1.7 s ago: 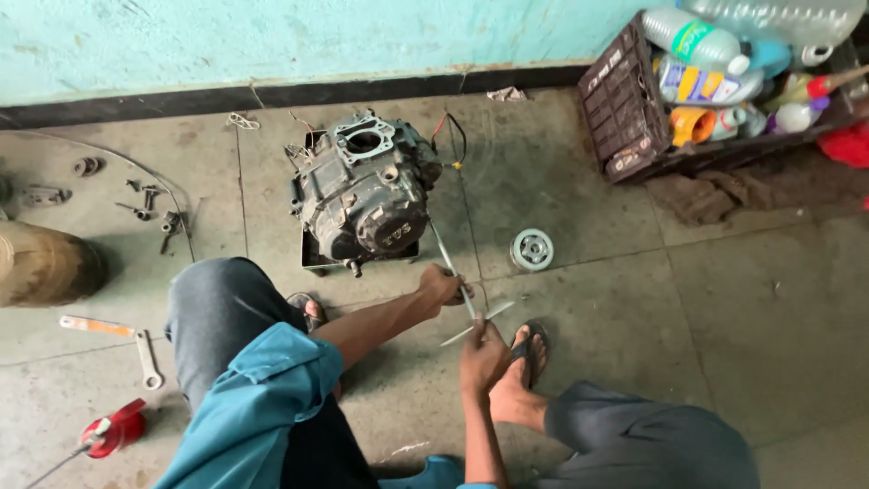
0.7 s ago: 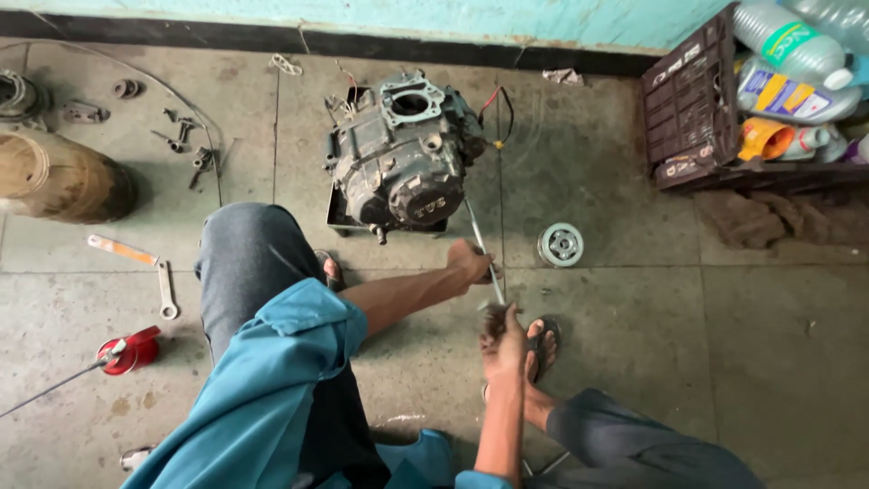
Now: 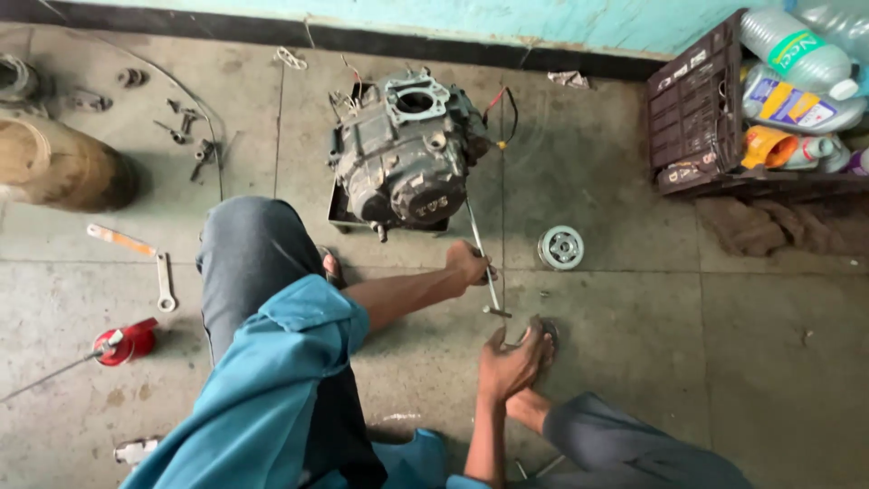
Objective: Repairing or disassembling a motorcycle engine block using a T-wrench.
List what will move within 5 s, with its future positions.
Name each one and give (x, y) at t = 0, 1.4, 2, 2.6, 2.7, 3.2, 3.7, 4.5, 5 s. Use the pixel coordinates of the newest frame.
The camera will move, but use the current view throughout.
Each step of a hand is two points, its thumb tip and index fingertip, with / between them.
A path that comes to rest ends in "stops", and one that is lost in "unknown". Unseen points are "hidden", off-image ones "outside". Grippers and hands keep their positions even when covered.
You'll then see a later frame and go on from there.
steel T-handle socket wrench: (486, 265) (494, 269) (498, 242) (490, 235) (488, 232) (487, 230) (491, 230) (497, 243) (502, 237)
left hand: (488, 259)/(488, 264) (495, 256)/(495, 260) (502, 242)/(492, 238) (494, 225)/(490, 221) (494, 223)/(493, 220) (494, 222)/(497, 222) (496, 219)/(496, 216) (512, 342)/(537, 282) (539, 312)/(533, 289)
right hand: (505, 314)/(506, 315) (528, 288)/(492, 275) (512, 287)/(513, 276) (495, 280)/(499, 259) (494, 278)/(499, 258) (491, 279)/(496, 260) (500, 277)/(503, 254) (503, 291)/(519, 267) (512, 285)/(527, 272)

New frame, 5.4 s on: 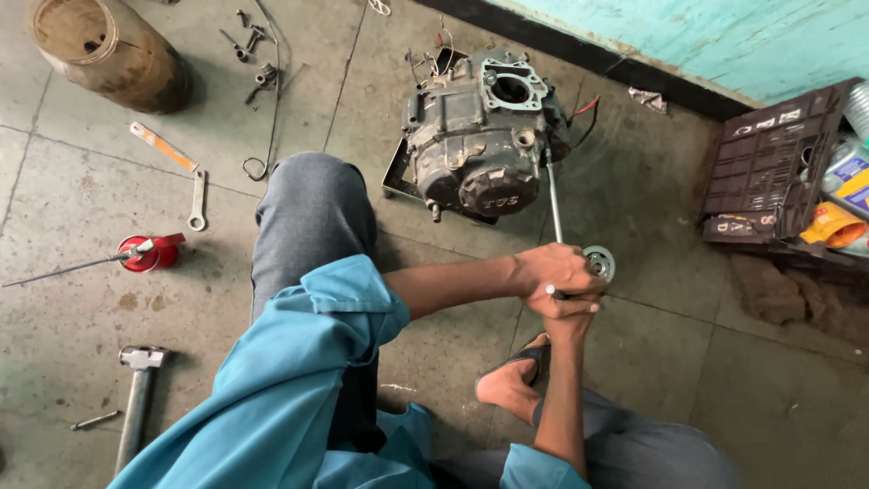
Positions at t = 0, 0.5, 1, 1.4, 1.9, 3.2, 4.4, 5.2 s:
steel T-handle socket wrench: (557, 227) (571, 238) (543, 242) (537, 242) (534, 234) (520, 229) (565, 232) (557, 238)
left hand: (590, 310)/(587, 292) (566, 331)/(616, 280) (531, 248)/(537, 243) (526, 245)/(527, 238) (526, 241)/(527, 235) (555, 312)/(547, 304) (558, 249)/(564, 238) (551, 256)/(552, 246)
right hand: (547, 279)/(563, 267) (571, 285)/(574, 276) (539, 294)/(551, 272) (532, 288)/(547, 264) (525, 288)/(543, 262) (516, 287)/(515, 278) (566, 289)/(581, 265) (554, 298)/(561, 267)

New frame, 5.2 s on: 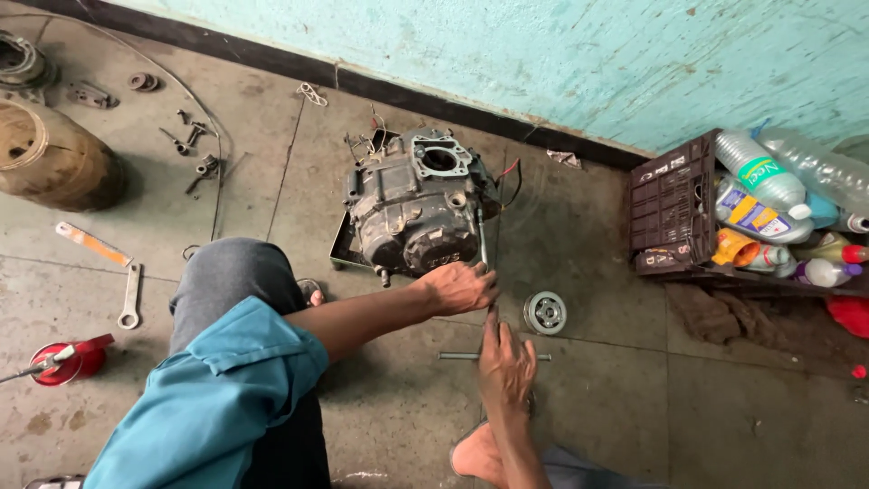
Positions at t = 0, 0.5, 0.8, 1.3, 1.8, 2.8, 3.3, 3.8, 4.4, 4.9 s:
steel T-handle socket wrench: (487, 283) (484, 271) (488, 276) (491, 276) (486, 274) (480, 269) (478, 267) (488, 264) (487, 270) (491, 272)
left hand: (485, 300)/(486, 291) (472, 379)/(531, 317) (529, 352)/(518, 341) (536, 352)/(514, 338) (481, 292)/(484, 281) (478, 285)/(479, 277) (493, 386)/(535, 324) (530, 359)/(539, 336) (503, 385)/(524, 316) (503, 383)/(523, 318)
right hand: (492, 340)/(494, 309) (489, 324)/(492, 313) (487, 331)/(498, 317) (491, 325)/(502, 312) (497, 325)/(502, 304) (490, 317)/(492, 303) (480, 325)/(494, 312) (483, 333)/(496, 332) (483, 335)/(500, 326) (489, 334)/(504, 328)

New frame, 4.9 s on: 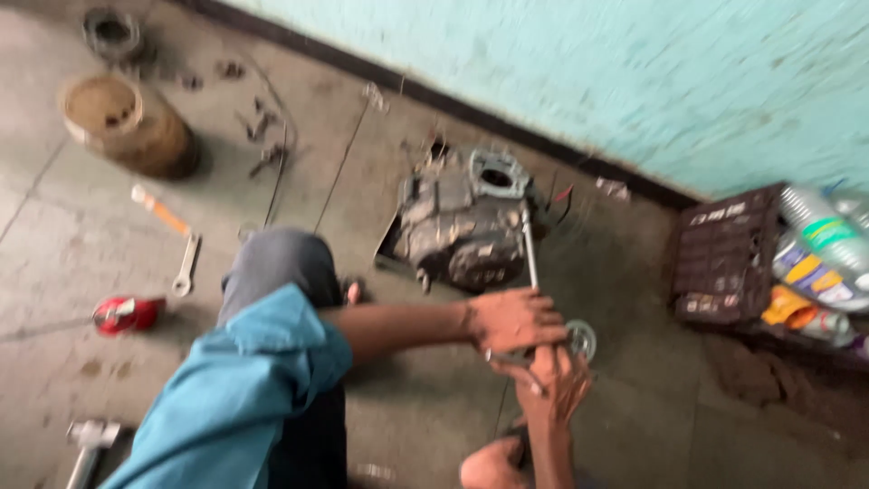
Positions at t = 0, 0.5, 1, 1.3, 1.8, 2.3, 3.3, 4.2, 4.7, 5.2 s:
steel T-handle socket wrench: (534, 280) (536, 280) (535, 275) (520, 269) (496, 259) (491, 256) (489, 254) (488, 249) (487, 246) (465, 277)
left hand: (529, 390)/(559, 330) (575, 379)/(568, 347) (567, 382)/(566, 343) (500, 333)/(549, 297) (497, 280)/(505, 272) (493, 275)/(501, 267) (509, 332)/(526, 325) (515, 327)/(518, 319) (510, 343)/(518, 308) (447, 386)/(490, 332)
right hand: (519, 341)/(535, 337) (521, 334)/(541, 328) (529, 326)/(540, 326) (525, 318)/(530, 310) (501, 308)/(505, 302) (498, 305)/(499, 308) (482, 301)/(489, 301) (492, 297)/(497, 293) (494, 303)/(502, 304) (464, 347)/(472, 335)

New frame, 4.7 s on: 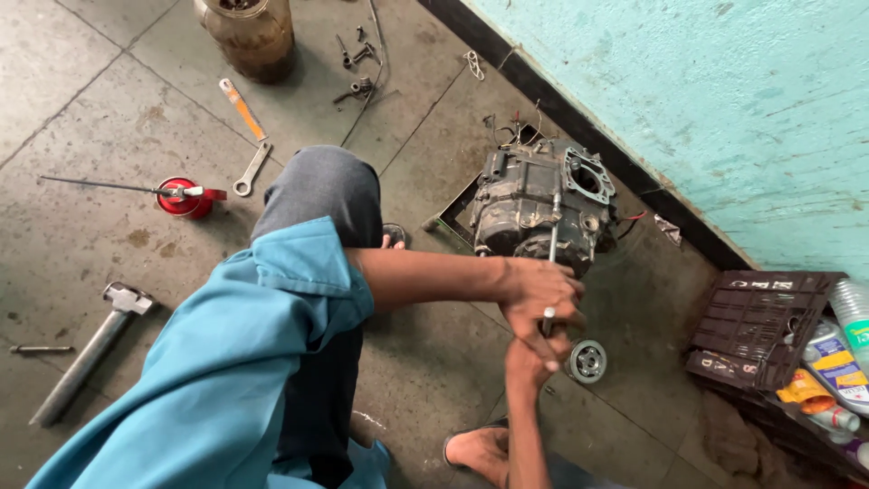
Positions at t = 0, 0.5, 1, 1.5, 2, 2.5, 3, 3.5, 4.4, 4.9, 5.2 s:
steel T-handle socket wrench: (553, 258) (530, 280) (519, 255) (519, 249) (520, 249) (514, 254) (518, 256) (520, 248) (518, 254) (513, 251) (515, 267)
left hand: (551, 359)/(565, 328) (479, 378)/(539, 342) (477, 342)/(536, 299) (482, 347)/(532, 297) (481, 346)/(533, 301) (474, 349)/(522, 323) (476, 349)/(516, 323) (532, 342)/(551, 310) (532, 342)/(521, 319) (526, 341)/(534, 318) (520, 348)/(521, 321)
right hand: (536, 314)/(542, 318) (506, 346)/(515, 338) (497, 312)/(506, 323) (498, 305)/(507, 319) (495, 304)/(509, 317) (490, 323)/(504, 319) (490, 317)/(505, 319) (494, 294)/(512, 284) (497, 305)/(504, 305) (499, 300)/(491, 299) (508, 303)/(495, 304)

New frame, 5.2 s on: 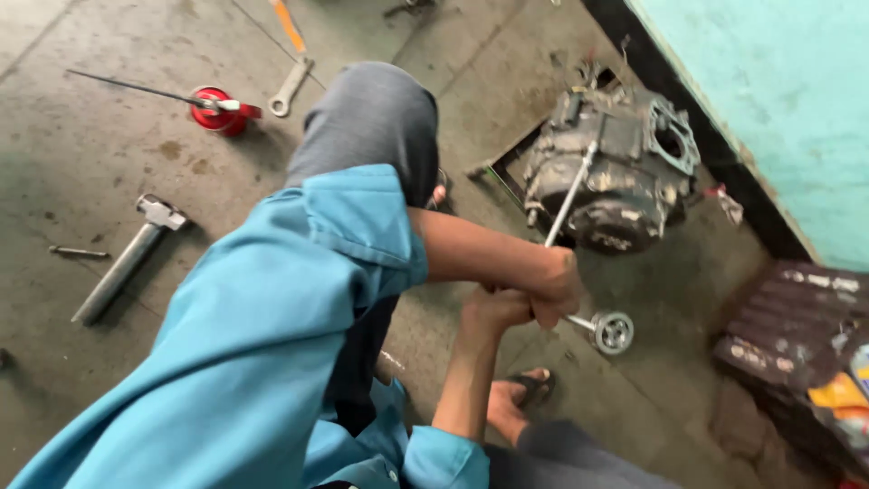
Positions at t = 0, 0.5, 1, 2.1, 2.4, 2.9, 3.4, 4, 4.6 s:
steel T-handle socket wrench: (557, 228) (537, 187) (578, 183) (556, 202) (553, 211) (580, 214) (596, 331) (581, 328) (514, 207)
left hand: (555, 316)/(557, 288) (588, 299)/(551, 261) (568, 211)/(561, 192) (572, 184)/(544, 181) (568, 159)/(544, 158) (622, 143)/(599, 148) (656, 365)/(704, 366) (609, 326)/(628, 335) (519, 200)/(523, 187)
right hand: (543, 266)/(530, 266) (539, 242)/(529, 249) (548, 219)/(558, 219) (549, 236)/(532, 250) (541, 254)/(545, 238) (558, 277)/(558, 253) (520, 294)/(536, 281) (496, 298)/(496, 283) (495, 253)/(505, 236)

